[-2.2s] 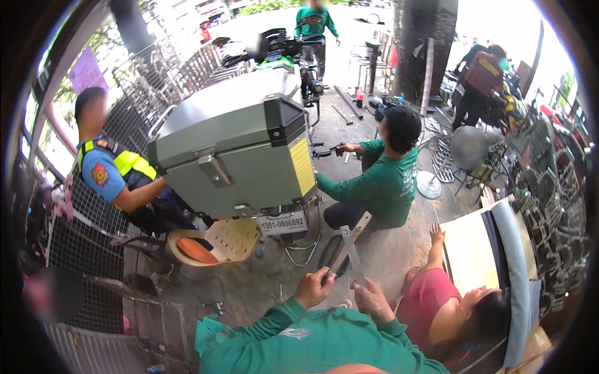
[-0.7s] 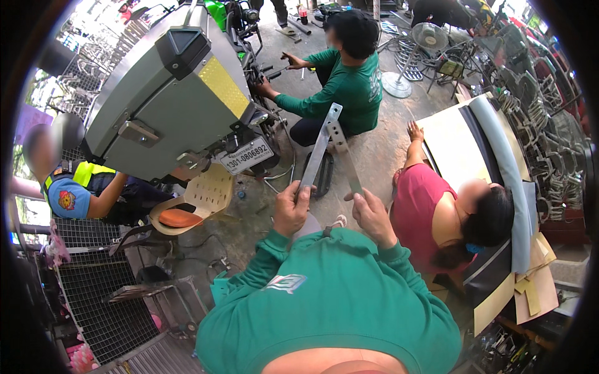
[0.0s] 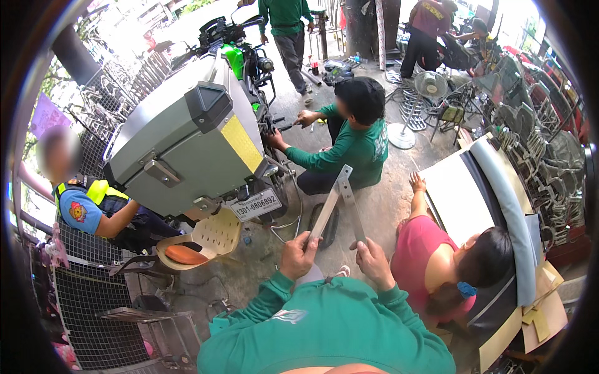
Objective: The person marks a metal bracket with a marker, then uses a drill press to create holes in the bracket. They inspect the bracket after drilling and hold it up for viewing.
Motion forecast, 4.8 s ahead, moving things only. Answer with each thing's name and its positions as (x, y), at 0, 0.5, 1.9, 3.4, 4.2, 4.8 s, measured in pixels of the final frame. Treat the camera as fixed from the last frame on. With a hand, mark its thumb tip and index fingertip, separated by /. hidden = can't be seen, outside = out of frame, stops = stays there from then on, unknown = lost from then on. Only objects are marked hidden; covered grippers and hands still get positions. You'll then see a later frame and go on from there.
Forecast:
flat metal bracket with holes: (328, 206) (334, 203) (340, 219) (346, 219) (347, 217) (335, 214)
flat metal bracket with holes: (353, 211) (364, 207) (346, 214) (353, 219) (353, 220) (342, 216)
left hand: (316, 238)/(317, 238) (325, 239)/(328, 236) (341, 250)/(342, 239) (333, 255)/(339, 244) (327, 261)/(329, 257) (318, 262)/(319, 258)
right hand: (361, 242)/(354, 248) (363, 237)/(356, 237) (346, 241)/(344, 231) (341, 244)/(340, 235) (338, 242)/(338, 232) (328, 245)/(327, 238)

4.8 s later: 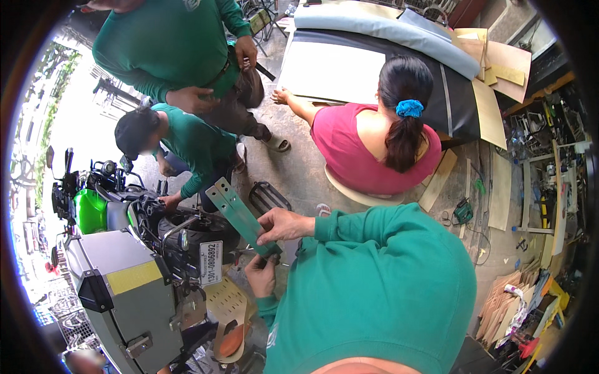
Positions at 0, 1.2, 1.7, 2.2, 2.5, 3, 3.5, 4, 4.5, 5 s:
flat metal bracket with holes: (239, 217) (231, 265) (263, 273) (282, 273) (256, 265) (232, 224) (238, 188) (238, 215) (254, 252) (262, 230)
flat metal bracket with holes: (244, 212) (236, 260) (270, 273) (289, 271) (263, 262) (238, 220) (241, 182) (250, 211) (289, 216) (302, 192)
left hand: (275, 258)/(273, 253) (247, 300)/(250, 295) (271, 309)/(272, 303) (278, 301)/(280, 297) (263, 295)/(263, 290) (247, 257)/(246, 253) (253, 221)/(254, 219) (249, 239)/(250, 239) (256, 251)/(261, 256) (262, 232)/(268, 238)
right hand: (260, 245)/(255, 239) (240, 285)/(239, 282) (268, 295)/(264, 289) (281, 292)/(279, 288) (261, 286)/(257, 280) (240, 243)/(238, 240) (246, 202)/(248, 202) (252, 217)/(254, 218) (280, 202)/(282, 206) (296, 189)/(301, 193)

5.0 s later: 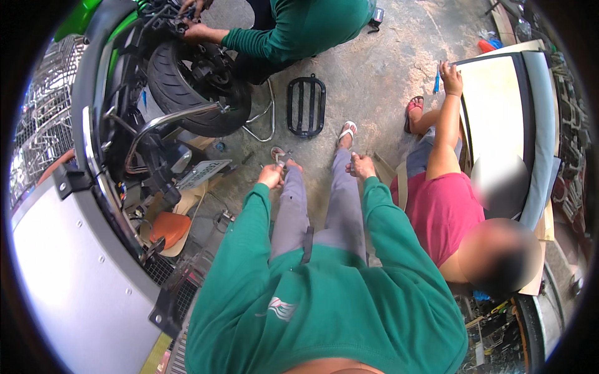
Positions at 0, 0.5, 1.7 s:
flat metal bracket with holes: (283, 161) (272, 125) (288, 149)
flat metal bracket with holes: (354, 161) (354, 151) (315, 145)
left hand: (281, 164)/(282, 174) (271, 130)/(272, 138) (297, 149)/(300, 151)
right hand: (353, 152)/(351, 158) (355, 158)/(354, 159) (316, 163)/(314, 161)

